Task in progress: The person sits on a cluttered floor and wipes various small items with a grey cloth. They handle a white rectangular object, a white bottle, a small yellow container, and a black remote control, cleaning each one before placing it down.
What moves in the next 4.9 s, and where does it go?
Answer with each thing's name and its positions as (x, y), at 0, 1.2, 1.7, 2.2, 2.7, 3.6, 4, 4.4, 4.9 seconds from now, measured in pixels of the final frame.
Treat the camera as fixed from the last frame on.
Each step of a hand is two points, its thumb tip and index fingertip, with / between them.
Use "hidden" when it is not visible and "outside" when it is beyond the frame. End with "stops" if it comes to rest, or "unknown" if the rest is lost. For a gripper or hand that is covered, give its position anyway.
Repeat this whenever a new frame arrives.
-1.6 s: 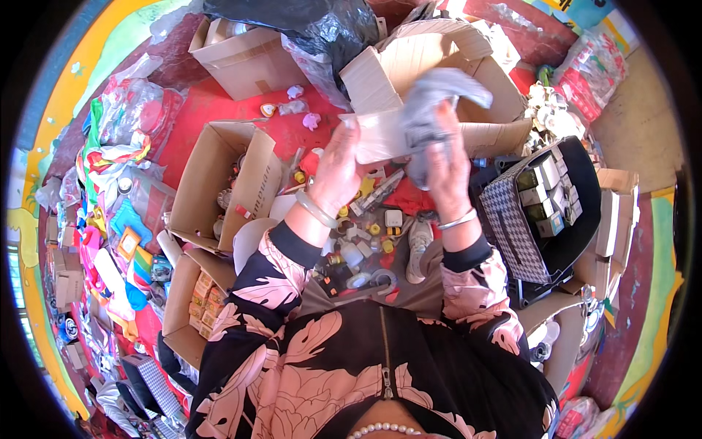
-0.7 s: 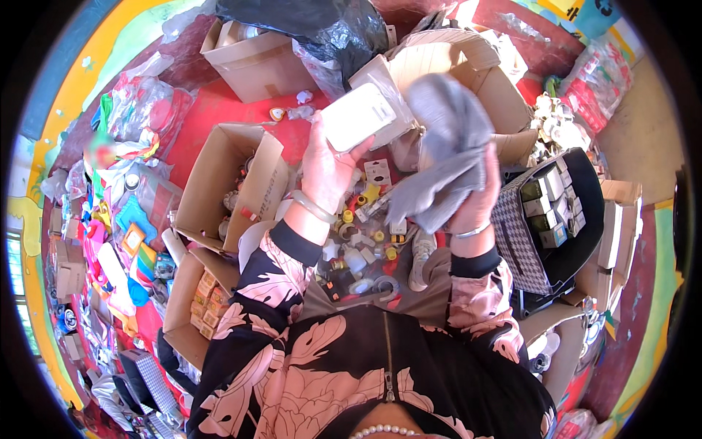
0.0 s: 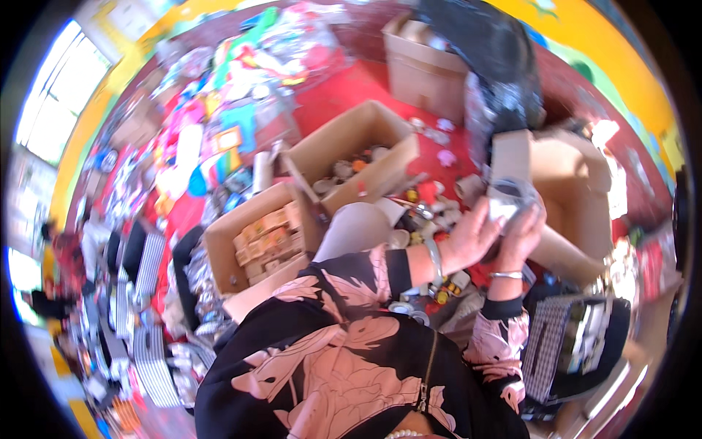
white rectangular box in clear bag: (503, 209) (409, 263) (424, 276) (377, 265) (402, 235) (402, 311) (394, 319) (413, 317) (402, 285)
grey cloth: (514, 198) (435, 289) (447, 297) (471, 265) (370, 282) (493, 291) (425, 293) (459, 286) (439, 251)
left hand: (500, 220)/(501, 204) (403, 277)/(381, 223) (408, 310)/(418, 253) (344, 256)/(403, 255) (386, 298)/(412, 261) (397, 278)/(432, 299) (408, 282)/(430, 300) (416, 283)/(439, 297) (402, 260)/(433, 263)
right hand: (530, 204)/(532, 192) (456, 246)/(435, 233) (460, 247)/(445, 244) (529, 272)/(511, 247) (368, 316)/(370, 281) (544, 309)/(509, 250) (422, 296)/(436, 274) (464, 276)/(473, 273) (444, 262)/(447, 247)

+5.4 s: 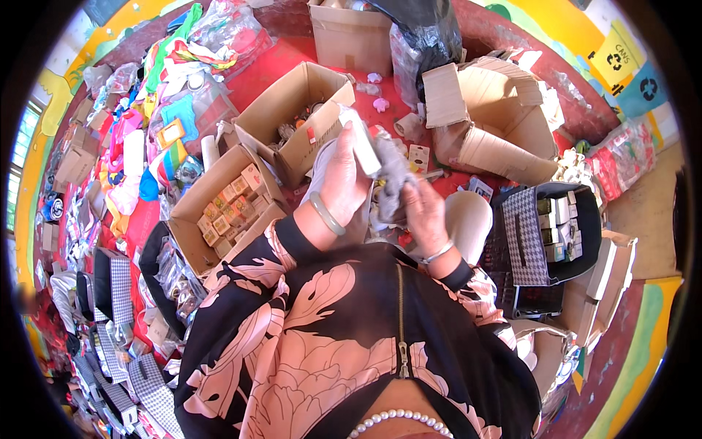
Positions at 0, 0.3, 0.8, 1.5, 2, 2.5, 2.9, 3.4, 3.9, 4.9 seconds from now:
white rectangular box in clear bag: (361, 143) (371, 143) (348, 135) (314, 124) (350, 135) (394, 151) (395, 150) (417, 149) (409, 170) (400, 189)
grey cloth: (392, 176) (439, 160) (391, 163) (423, 179) (351, 188) (461, 172) (466, 195) (429, 199) (460, 176) (486, 159)
left hand: (349, 122)/(371, 124) (363, 125)/(367, 119) (367, 138)/(391, 135) (270, 106)/(314, 99) (329, 128)/(357, 136) (358, 111)/(407, 115) (387, 130)/(413, 117) (424, 173)/(430, 152) (407, 162)/(415, 141) (397, 190)/(396, 176)
right hand: (401, 187)/(400, 171) (464, 159)/(446, 150) (396, 154)/(403, 131) (442, 157)/(435, 156) (348, 203)/(345, 159) (496, 152)/(482, 122) (448, 156)/(464, 136) (446, 172)/(438, 163) (503, 162)/(472, 140) (519, 159)/(492, 142)

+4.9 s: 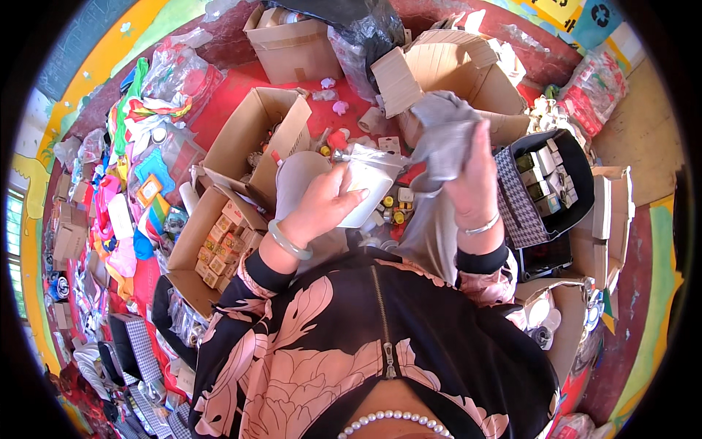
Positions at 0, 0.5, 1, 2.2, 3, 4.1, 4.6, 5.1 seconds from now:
white rectangular box in clear bag: (365, 190) (369, 217) (370, 199) (371, 206) (322, 193) (367, 209) (464, 219) (386, 159)
grey cloth: (443, 136) (376, 172) (436, 133) (367, 159) (407, 184) (434, 220) (411, 162) (436, 178)
left hand: (362, 193)/(358, 178) (378, 210)/(379, 190) (366, 208)/(365, 188) (361, 221)/(372, 189) (305, 194)/(321, 158) (373, 203)/(386, 193) (471, 209)/(479, 199) (382, 143)/(389, 133)
right hand: (476, 126)/(446, 117) (369, 184)/(392, 176) (451, 132)/(438, 126) (395, 164)/(392, 164) (426, 154)/(421, 163) (408, 180)/(402, 176) (458, 175)/(437, 159) (415, 163)/(400, 153)

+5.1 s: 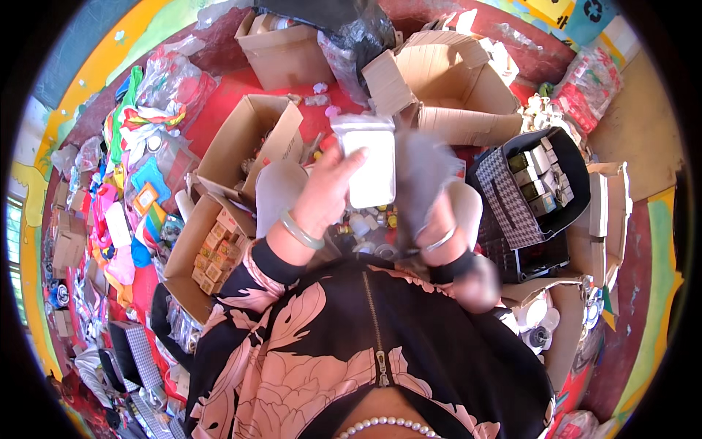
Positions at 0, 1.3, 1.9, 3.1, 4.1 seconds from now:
white rectangular box in clear bag: (370, 166) (394, 175) (378, 159) (387, 180) (268, 139)
grey cloth: (422, 181) (409, 175) (424, 167) (407, 172) (430, 162)
left hand: (364, 150)/(372, 139) (392, 182)/(387, 162) (352, 162)/(371, 157) (382, 184)/(386, 178) (266, 139)/(269, 132)
right hand: (400, 167)/(385, 158) (426, 157)/(412, 163) (459, 151)/(434, 133) (406, 169)/(398, 182) (451, 129)/(435, 132)

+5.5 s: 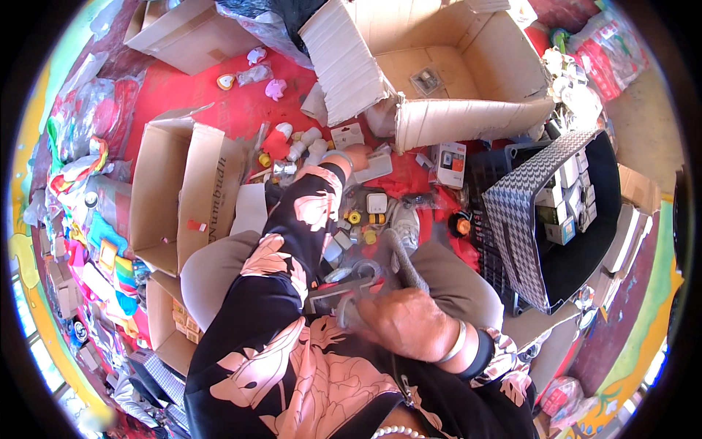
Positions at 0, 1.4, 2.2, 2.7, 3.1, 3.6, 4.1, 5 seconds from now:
grey cloth: (384, 280) (397, 274) (368, 286) (385, 271) (385, 275) (382, 280) (380, 267) (384, 261)
white product card: (348, 136) (353, 144) (291, 175) (291, 99) (276, 102) stops
small white bottle: (316, 151) (316, 151) (316, 151) (316, 151) (318, 151) (293, 150) (279, 166) (317, 145)
left hand: (367, 169)/(371, 156) (341, 150)/(346, 148) (288, 184)/(288, 179) (289, 130)/(280, 119) (322, 162)/(309, 149) (290, 140)/(289, 143) (276, 153)/(276, 152) (325, 163)/(304, 149)
right hand: (362, 329)/(371, 307) (380, 297)/(400, 283) (364, 302)/(378, 284) (363, 312)/(378, 296) (370, 314)/(383, 298) (368, 314)/(383, 299) (364, 312)/(381, 297) (366, 308)/(380, 293)

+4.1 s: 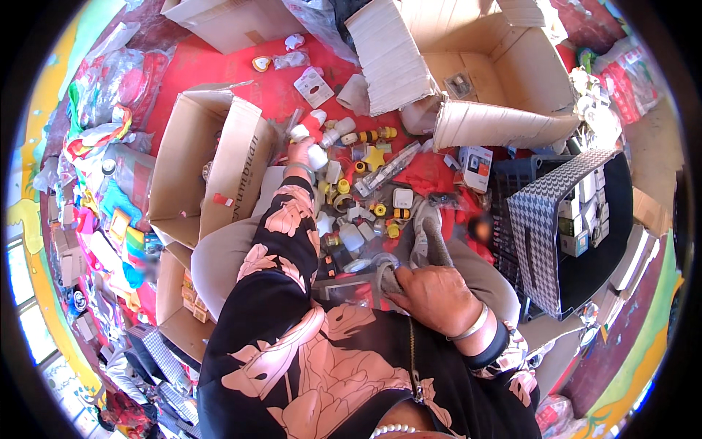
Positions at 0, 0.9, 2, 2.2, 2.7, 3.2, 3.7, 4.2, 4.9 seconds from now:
grey cloth: (415, 255) (418, 249) (426, 271) (417, 271) (413, 266) (415, 237) (418, 236) (418, 239) (418, 244)
small white bottle: (310, 149) (349, 131) (378, 150) (366, 144) (328, 120) (297, 92) (288, 67) (288, 95) (288, 95)
small white bottle: (338, 131) (333, 126) (369, 123) (356, 119) (313, 107) (281, 93) (282, 79) (292, 113) (292, 113)
white bottle with red cap: (313, 123) (313, 123) (313, 123) (313, 123) (313, 123) (313, 123) (313, 123) (310, 119) (326, 111)
left hand: (310, 136)/(309, 135) (357, 152)/(336, 136) (353, 128)/(362, 128) (334, 127)/(351, 124) (305, 111)/(317, 109) (284, 92)/(294, 93) (272, 89)/(278, 89) (312, 132)/(298, 115) (308, 114)/(329, 110)
right hand: (394, 297)/(411, 284) (396, 294)/(411, 280) (391, 306)/(408, 293) (391, 306)/(406, 292) (393, 302)/(408, 287) (403, 288)/(418, 272) (402, 283)/(418, 266) stops

